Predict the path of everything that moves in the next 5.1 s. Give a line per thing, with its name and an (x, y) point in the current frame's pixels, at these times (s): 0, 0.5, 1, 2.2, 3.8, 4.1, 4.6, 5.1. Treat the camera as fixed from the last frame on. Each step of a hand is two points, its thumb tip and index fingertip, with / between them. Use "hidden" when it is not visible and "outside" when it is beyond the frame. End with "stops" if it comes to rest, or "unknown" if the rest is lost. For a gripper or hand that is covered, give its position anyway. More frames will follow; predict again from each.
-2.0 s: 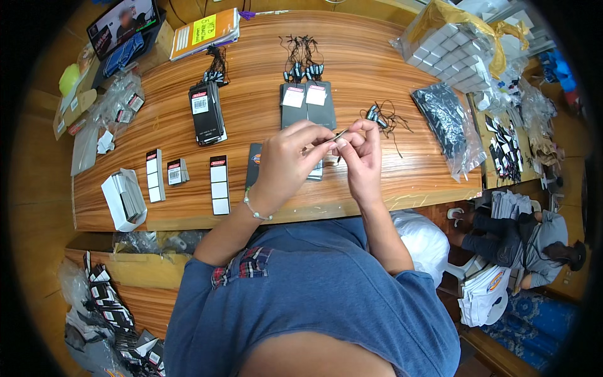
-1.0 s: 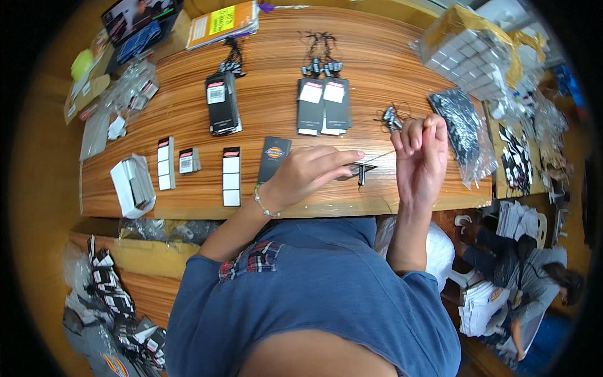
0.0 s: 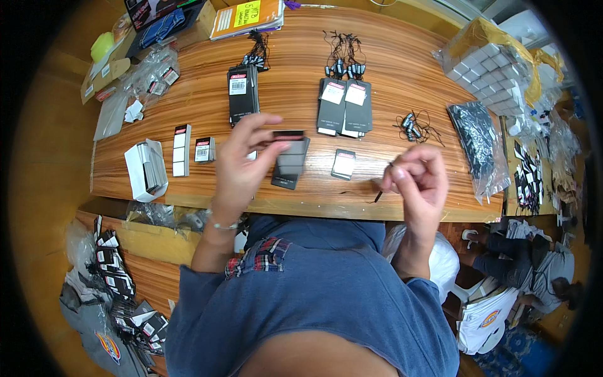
black hang tag with barcode label: (369, 186) (380, 180) (361, 174) (387, 181) (369, 165) (371, 172) (359, 175) (361, 174)
black string with plastic seal: (379, 196) hidden hidden (403, 143) (381, 150) (380, 154) (374, 156) (371, 164)
long white strip tag: (290, 154) (385, 147) (395, 151) (392, 170) hidden hidden hidden hidden
left hand: (284, 143)/(278, 123) (369, 150)/(372, 138) (377, 155)/(382, 147) (380, 158)/(372, 142) (374, 148)/(378, 143) (374, 150)/(375, 147) (367, 150)/(366, 149) (371, 153)/(369, 153)
right hand: (395, 169)/(404, 156) (390, 153)/(402, 150) (397, 148)/(407, 146) (449, 134)/(442, 129) (391, 159)/(398, 139) (386, 160)/(391, 141) (382, 160)/(389, 141) (376, 162)/(386, 147)

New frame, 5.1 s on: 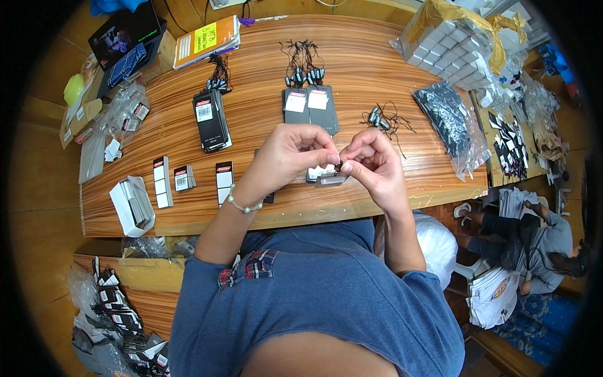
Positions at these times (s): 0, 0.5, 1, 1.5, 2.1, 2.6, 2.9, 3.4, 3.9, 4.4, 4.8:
black hang tag with barcode label: (331, 178) (339, 163) (367, 148) (355, 162) (354, 162) (359, 161) (367, 199) (367, 174) (336, 182) (299, 113) (297, 116)
black string with plastic seal: (338, 167) (352, 138) (350, 168) (348, 188) (351, 187) (380, 168) (404, 153) (394, 123) (372, 123) (309, 61) (298, 70)
long white strip tag: hidden hidden (352, 137) (340, 151) (340, 152) (344, 153) (377, 212) (365, 176) (322, 149) (290, 131) hidden
left hand: (336, 156)/(335, 157) (350, 130)/(352, 127) (367, 176)/(368, 168) (341, 205)/(342, 200) (346, 206)/(342, 204) (360, 192)/(361, 183) (377, 209)/(370, 163) (359, 170)/(362, 165) (343, 169)/(342, 159) (296, 99)/(293, 85) (296, 112)/(281, 89)
right hand: (343, 164)/(350, 147) (381, 144)/(377, 135) (405, 155)/(404, 151) (356, 192)/(355, 186) (354, 191)/(353, 185) (358, 197)/(355, 186) (402, 153)/(380, 165) (398, 126)/(372, 134) (392, 99)/(374, 106) (337, 1)/(324, 7) (305, 18)/(300, 27)

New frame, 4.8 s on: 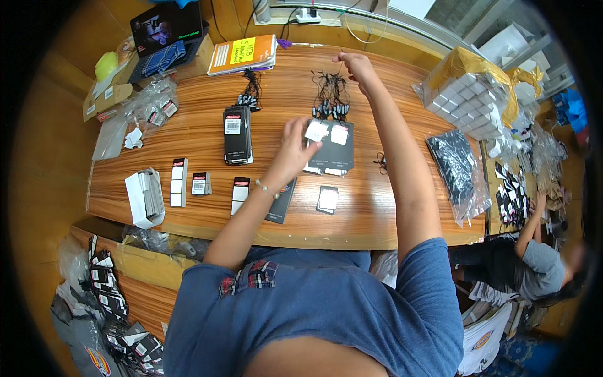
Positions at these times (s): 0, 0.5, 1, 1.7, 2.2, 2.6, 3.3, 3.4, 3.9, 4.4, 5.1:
black logo hang tag: (281, 201) (281, 201) (278, 197) (276, 195) (286, 203) (321, 208) (331, 207) (332, 210) (330, 211) (334, 198) (342, 181)
small barcode tag: (328, 199) (328, 199) (328, 199) (329, 197) (317, 209) (318, 197) (329, 197) (330, 202) (328, 202) (334, 192) (338, 186)
black string with plastic seal: hidden hidden hidden hidden hidden hidden (400, 175) (402, 179) (404, 179) (394, 202) hidden
left hand: (318, 143)/(307, 117) (301, 162)/(285, 130) (276, 201)/(277, 168) (273, 200)/(275, 167) (281, 193)/(277, 176) (311, 197)/(308, 177) (321, 196)/(321, 185) (323, 198)/(324, 187) (321, 200)/(321, 188) (328, 192)/(326, 180) (333, 186)/(334, 177)
right hand: (340, 52)/(334, 60) (333, 67)/(332, 70) (343, 176)/(345, 170) (333, 202)/(340, 185) (321, 206)/(327, 199) (381, 183)/(384, 178) (428, 178)/(425, 176) (426, 179)/(424, 178) (425, 184)/(426, 180) (413, 183)/(408, 182) (346, 190)/(349, 192)

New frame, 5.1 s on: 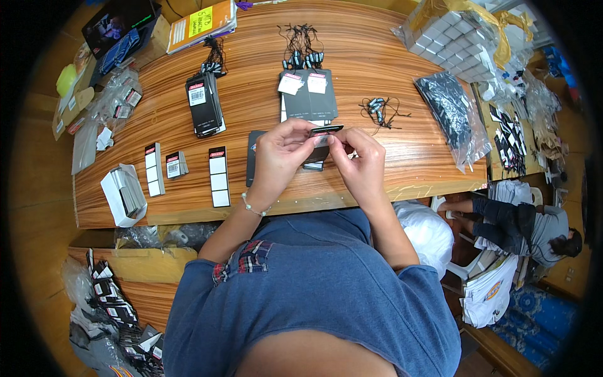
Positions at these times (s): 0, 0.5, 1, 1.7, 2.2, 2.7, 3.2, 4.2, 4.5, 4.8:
black logo hang tag: (325, 130) (329, 132) (339, 136) (332, 159) (380, 154) (362, 166) (348, 166) (347, 178) (349, 175) (351, 147)
small barcode tag: (321, 138) (324, 139) hidden hidden hidden hidden (347, 162) (345, 170) hidden hidden
black string with plastic seal: hidden hidden hidden (343, 159) hidden hidden hidden (345, 171) (353, 177) (343, 152)
long white strip tag: (219, 176) (219, 176) (219, 176) (219, 176) (217, 178) (234, 167) (347, 139) (315, 110) (312, 119) (349, 139)
left hand: (316, 139)/(315, 129) (321, 141)/(320, 134) (326, 152)/(333, 144) (330, 163)/(336, 151) (219, 174)/(212, 147) (233, 161)/(226, 140) (342, 146)/(342, 133) (337, 149)/(346, 142) (332, 157)/(341, 152) (328, 151)/(330, 143)
right hand: (332, 140)/(336, 143) (334, 141)/(339, 144) (344, 141)/(343, 139) (410, 115)/(405, 113) (420, 136)/(424, 123) (385, 146)/(390, 131) (357, 144)/(366, 134) (361, 137)/(353, 132) (387, 126)/(382, 125) (411, 119)/(406, 114)

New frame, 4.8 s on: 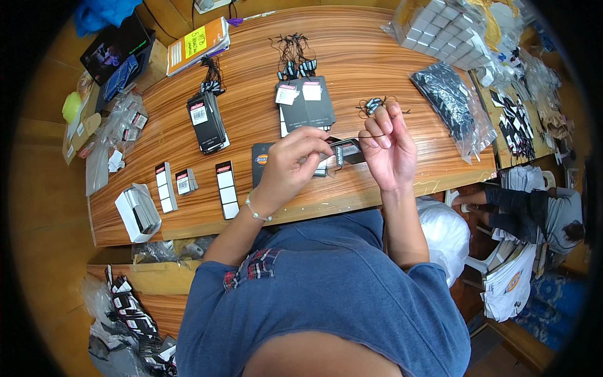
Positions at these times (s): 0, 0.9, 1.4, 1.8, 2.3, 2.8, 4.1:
black logo hang tag: (347, 151) (342, 166) (341, 172) (333, 163) (354, 128) (342, 150) (340, 150)
black string with plastic seal: (339, 156) (333, 137) (341, 148) (343, 148) (355, 105) hidden (351, 180)
long white strip tag: (341, 143) (340, 169) (350, 157) (356, 150) (363, 141) (364, 157) (363, 153)
left hand: (326, 157)/(326, 149) (330, 144)/(329, 131) (330, 149)/(336, 140) (332, 148)/(338, 141) (348, 107)/(353, 99) (351, 186)/(354, 179) (352, 198)/(354, 194)
right hand: (403, 115)/(397, 111) (356, 143)/(359, 128) (350, 149)/(355, 135) (350, 148)/(356, 137) (393, 112)/(386, 104) (391, 148)/(391, 143) (358, 186)/(354, 174)

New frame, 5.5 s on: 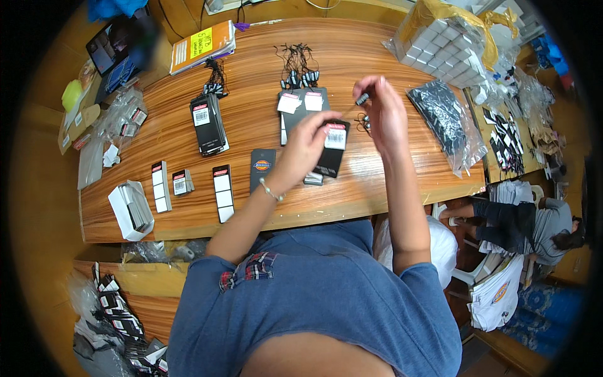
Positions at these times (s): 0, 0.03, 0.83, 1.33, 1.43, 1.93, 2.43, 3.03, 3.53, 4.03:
black logo hang tag: (331, 149) (329, 142) (319, 112) stops
small barcode tag: (335, 136) (332, 130) (318, 99) stops
black string with plastic seal: (362, 99) (359, 93) (315, 78) (313, 79) (313, 79) hidden hidden hidden hidden hidden
black logo hang tag: (262, 170) (262, 170) (262, 170) (262, 170) (262, 170) (268, 181) (296, 189) (306, 181) (363, 173) (352, 200)
small barcode tag: (314, 169) (314, 169) (314, 169) (314, 169) (314, 169) (314, 168) (301, 182) (304, 173) (362, 173) (354, 199)
black string with plastic seal: hidden hidden hidden hidden hidden hidden hidden (376, 120) (371, 154) (372, 174)
left hand: (330, 127)/(338, 117) (327, 122)/(333, 113) (277, 130)/(268, 104) (246, 184)/(237, 160) (257, 184)/(249, 152) (265, 189)/(256, 159) (292, 183)/(288, 160) (295, 173)/(296, 161) (359, 165)/(365, 160) (351, 191)/(357, 190)
right hand: (382, 78)/(364, 84) (381, 69)/(364, 75) (305, 43)/(302, 51) (312, 37)/(313, 40) (316, 57)/(313, 58) (322, 171)/(324, 153) (308, 177)/(312, 165) (386, 119)/(389, 115) (381, 151)/(378, 143) (414, 161)/(424, 140)

